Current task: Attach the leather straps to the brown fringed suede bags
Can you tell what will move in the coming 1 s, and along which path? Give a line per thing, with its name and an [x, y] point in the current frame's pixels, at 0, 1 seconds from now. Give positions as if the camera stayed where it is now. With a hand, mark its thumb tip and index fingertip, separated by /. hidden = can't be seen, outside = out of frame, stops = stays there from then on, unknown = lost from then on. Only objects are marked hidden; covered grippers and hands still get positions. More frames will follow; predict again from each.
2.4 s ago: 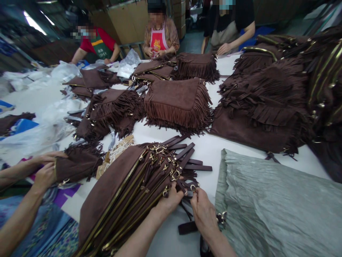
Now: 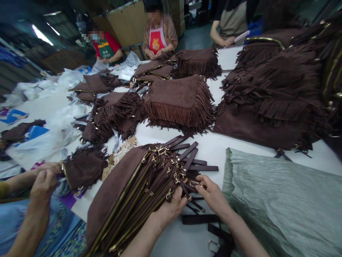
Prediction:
left hand: [184, 200]/[186, 188] [191, 194]/[185, 177]
right hand: [198, 185]/[195, 182] [186, 173]/[182, 173]

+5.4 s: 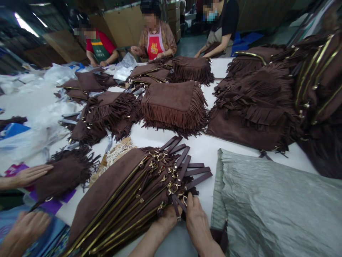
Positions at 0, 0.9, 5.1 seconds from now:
left hand: [178, 208]/[183, 203] [179, 216]/[184, 208] [168, 209]/[177, 201]
right hand: [193, 208]/[188, 193] [187, 209]/[183, 204] [206, 226]/[203, 214]

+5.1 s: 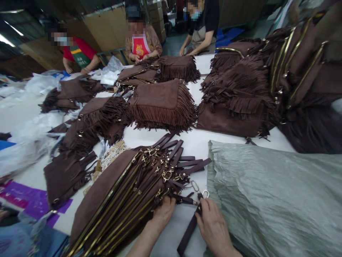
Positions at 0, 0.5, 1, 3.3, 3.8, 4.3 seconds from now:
dark leather strap with clasp: [200, 198] [203, 203] [190, 203] [182, 216] stops
right hand: [202, 213]/[199, 203] [198, 199]/[197, 198] [190, 205]/[187, 211] [184, 201]/[181, 203] stops

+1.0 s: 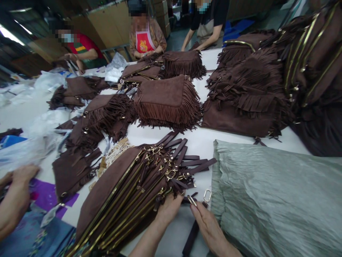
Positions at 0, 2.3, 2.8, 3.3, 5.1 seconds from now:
dark leather strap with clasp: [194, 203] [186, 216] [186, 217] [185, 216] [182, 198]
right hand: [193, 206]/[191, 212] [187, 201]/[184, 203] [188, 202]/[185, 204] [188, 201]/[185, 202] [183, 199]/[179, 194]

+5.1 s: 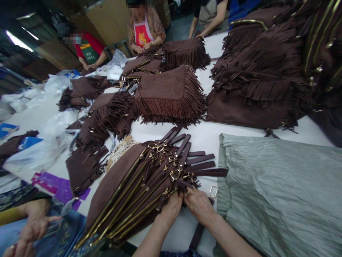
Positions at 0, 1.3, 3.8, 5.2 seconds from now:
dark leather strap with clasp: [186, 193] [219, 224] [186, 196] hidden
right hand: [187, 194]/[183, 190] [184, 188]/[184, 193] [183, 191]/[184, 187] [201, 191]/[199, 193]

